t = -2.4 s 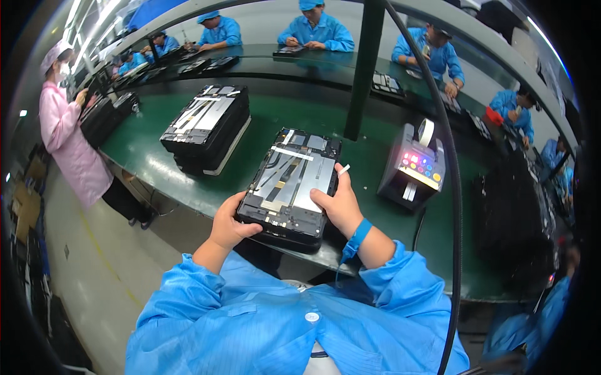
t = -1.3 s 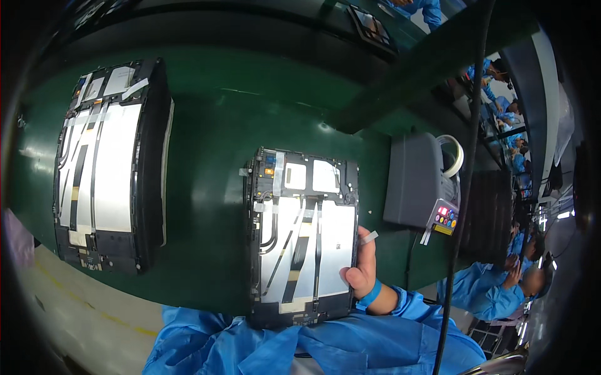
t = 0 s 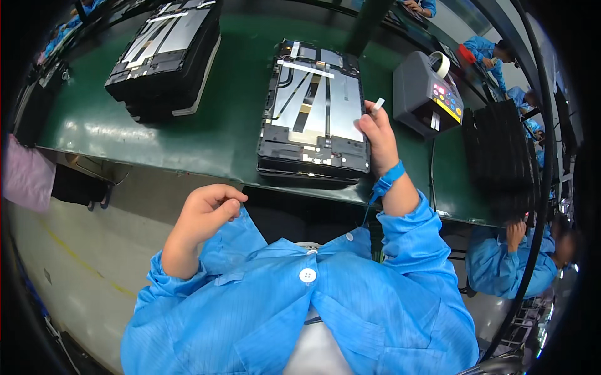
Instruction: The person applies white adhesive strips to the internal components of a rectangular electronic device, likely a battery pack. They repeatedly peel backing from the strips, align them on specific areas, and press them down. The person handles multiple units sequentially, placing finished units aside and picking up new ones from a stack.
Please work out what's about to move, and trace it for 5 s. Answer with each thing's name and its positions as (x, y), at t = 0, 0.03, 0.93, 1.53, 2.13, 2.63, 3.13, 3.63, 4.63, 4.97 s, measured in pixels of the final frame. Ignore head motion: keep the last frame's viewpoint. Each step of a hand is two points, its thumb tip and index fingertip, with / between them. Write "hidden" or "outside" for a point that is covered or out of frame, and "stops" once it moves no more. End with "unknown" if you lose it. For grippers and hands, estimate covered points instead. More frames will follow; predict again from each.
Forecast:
black and silver tablet chassis: (315, 108) (314, 108) (315, 119) (326, 139) (348, 114) (329, 143) (325, 145) stops
white adhesive strip: (377, 106) (377, 106) (378, 109) (386, 152) (369, 158) (401, 100) (373, 84) (357, 111) (362, 111) (364, 102)
left hand: (237, 203)/(244, 199) (234, 202)/(241, 198) (230, 156)/(235, 149) (275, 167)/(267, 124) (359, 165)/(356, 155) (338, 138)/(364, 111) (336, 138)/(358, 108) (341, 121)/(349, 108) (290, 163)/(265, 114) (287, 167)/(266, 115)
right hand: (358, 115)/(357, 100) (360, 115)/(359, 101) (366, 121)/(362, 110) (368, 168)/(372, 145) (369, 166)/(368, 155) (390, 117)/(394, 106) (361, 109)/(368, 91) (361, 112)/(367, 115) (346, 189)/(371, 152) (369, 106)/(367, 103)

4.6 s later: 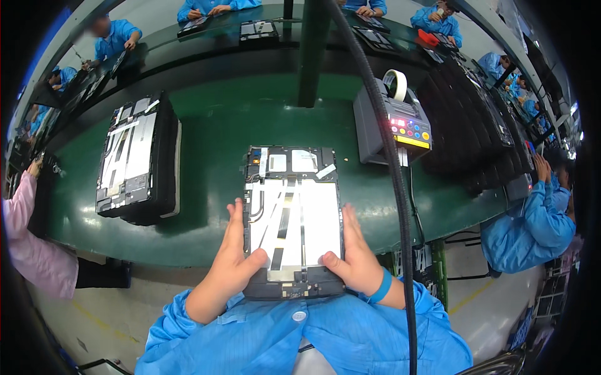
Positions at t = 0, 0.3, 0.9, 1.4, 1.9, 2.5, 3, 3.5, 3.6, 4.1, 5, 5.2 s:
black and silver tablet chassis: (293, 221) (294, 221) (293, 218) (295, 219) (297, 220) (118, 139) (122, 150) stops
black and silver tablet chassis: hidden hidden hidden hidden hidden (299, 229) (299, 229) (285, 231) (284, 230) (283, 225) (286, 220) (286, 220)
white adhesive strip: (326, 172) (322, 171) (316, 174) (317, 173) (147, 97) stops
white adhesive strip: hidden hidden hidden hidden hidden hidden (399, 155) (399, 155) (399, 155) (395, 151) (313, 184) (285, 195)
white adhesive strip: hidden hidden hidden hidden hidden hidden (403, 156) (403, 156) (403, 156) (401, 153) (327, 165) (299, 170)
right hand: (326, 252)/(343, 208) (330, 168)/(328, 164) (328, 172)/(331, 167) (333, 168)/(337, 160) (344, 226)/(350, 196) (153, 144)/(173, 101) (298, 199)/(286, 164) (356, 253)/(360, 220) (340, 277)/(342, 238) (391, 152)/(382, 160) (292, 248)/(295, 240) (301, 199)/(307, 196)

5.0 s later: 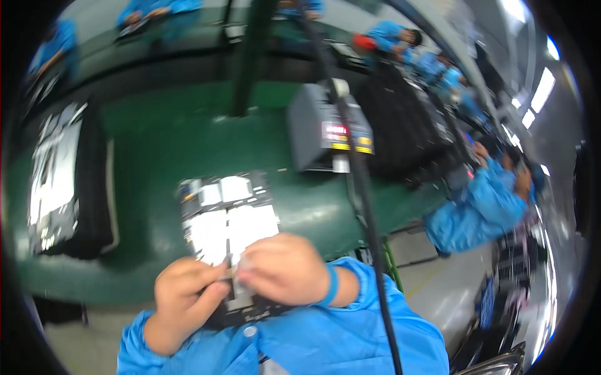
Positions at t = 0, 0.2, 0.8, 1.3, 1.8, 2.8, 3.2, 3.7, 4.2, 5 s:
black and silver tablet chassis: (232, 239) (232, 239) (236, 252) (235, 251) (235, 247) (233, 248) (235, 248) (236, 248) (239, 248) (241, 250)
white adhesive strip: (257, 203) (228, 220) (171, 191) (182, 184) (192, 186) (203, 200) (203, 200) (197, 187) stops
white adhesive strip: (272, 182) (245, 192) (170, 174) (182, 165) (193, 167) (195, 175) (198, 174) (205, 183) (204, 191) (254, 170)
left hand: (223, 286)/(220, 267) (196, 256)/(188, 235) (194, 239)/(190, 217) (195, 240)/(191, 217) (197, 236)/(199, 210) (197, 235)/(200, 210) (195, 235)/(199, 210) (193, 234)/(198, 207) (194, 234)/(198, 209) (261, 243)/(258, 227)
right hand: (245, 275)/(246, 266) (245, 220)/(250, 216) (195, 195)/(189, 182) (203, 194)/(198, 179) (212, 198)/(209, 186) (204, 190)/(215, 187) (206, 189)/(217, 183) (223, 202)/(205, 198) (219, 209)/(209, 203) (284, 235)/(286, 233)

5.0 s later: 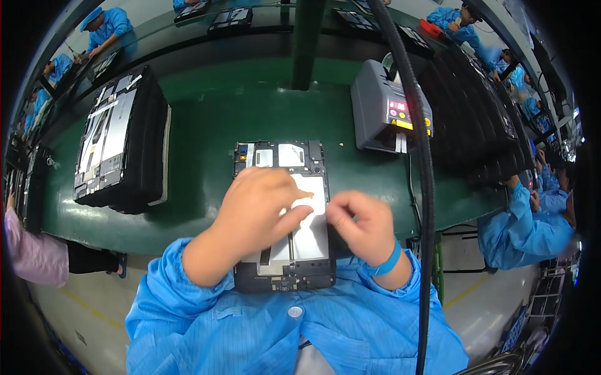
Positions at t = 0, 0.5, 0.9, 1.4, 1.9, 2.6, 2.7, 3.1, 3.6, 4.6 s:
black and silver tablet chassis: (283, 216) (283, 218) (282, 218) (284, 217) (285, 217) (288, 213) (286, 213) (281, 215) (99, 119) (104, 130)
black and silver tablet chassis: hidden hidden hidden hidden hidden hidden hidden hidden (245, 249) (283, 218)
white adhesive strip: (307, 141) (337, 133) (319, 125) (312, 167) (311, 164) (311, 165) (307, 167) (119, 72) stops
left hand: (304, 212)/(304, 195) (300, 197)/(309, 171) (303, 185)/(307, 163) (298, 185)/(305, 165) (307, 170)/(307, 166) (307, 163)/(302, 143) (299, 163)/(288, 130) (270, 313)/(234, 232) (83, 214)/(59, 143) (244, 269)/(250, 247)
right hand: (329, 208)/(332, 207) (329, 158)/(335, 144) (313, 162)/(320, 135) (321, 161)/(324, 163) (313, 166)/(324, 164) (322, 161)/(344, 158) (327, 158)/(344, 157) (322, 261)/(339, 213) (113, 143)/(144, 86) (401, 142)/(389, 150)

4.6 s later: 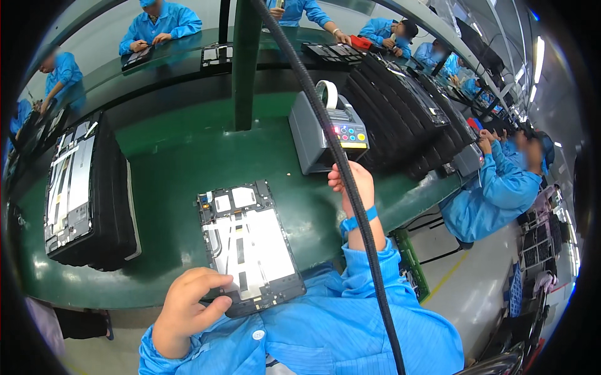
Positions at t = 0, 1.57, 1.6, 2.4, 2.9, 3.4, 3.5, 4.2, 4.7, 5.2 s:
white adhesive strip: hidden hidden hidden hidden hidden (194, 193) (196, 193) (199, 195) (207, 194) (209, 197)
white adhesive strip: hidden (195, 224) (194, 224) (194, 213) (199, 216) (203, 181) (204, 181) (205, 182) (213, 181) (219, 184)
left hand: (227, 302)/(228, 280) (213, 237)/(208, 229) (213, 236)/(208, 229) (215, 236)/(209, 225) (214, 236)/(209, 227) (213, 236)/(209, 227) (213, 236)/(209, 229) (212, 236)/(210, 226) (212, 236)/(210, 222) (212, 236)/(214, 217)
right hand: (341, 160)/(332, 169) (212, 224)/(198, 219) (213, 225)/(199, 220) (213, 220)/(202, 214) (213, 221)/(201, 215) (216, 210)/(206, 192) (216, 209)/(208, 192) (215, 210)/(209, 194) (220, 210)/(217, 193) (228, 206)/(222, 197)

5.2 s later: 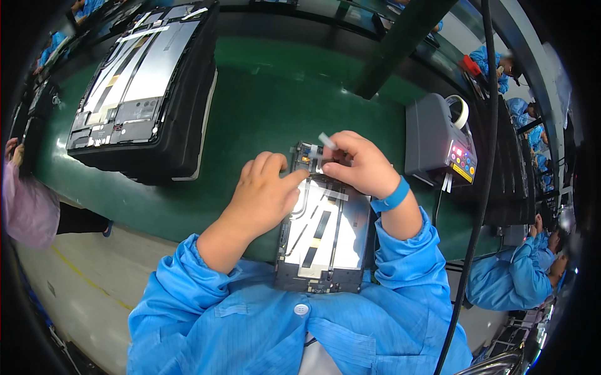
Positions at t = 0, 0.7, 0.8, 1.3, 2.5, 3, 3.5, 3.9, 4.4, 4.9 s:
white adhesive strip: (314, 151) (308, 174) (312, 169) (312, 165) (313, 158) stops
white adhesive strip: (328, 142) (319, 152) (323, 145) (321, 146) (351, 163) (374, 171) (393, 178) (372, 144) (363, 182) (358, 190)
left hand: (291, 192)/(304, 173) (292, 194)/(300, 177) (292, 194)/(302, 177) (293, 194)/(306, 175) (295, 190)/(305, 173) (342, 248)/(339, 243) (360, 204)/(373, 188) (344, 206)/(357, 185) (342, 193)/(354, 180) (344, 184)/(353, 180)
right hand: (327, 170)/(325, 157) (313, 167)/(316, 163) (316, 162)/(320, 162) (317, 156)/(325, 158) (347, 183)/(342, 170) (348, 243)/(350, 239) (390, 192)/(389, 185) (362, 175)/(372, 150) (366, 185)/(369, 181) (366, 187)/(366, 189)

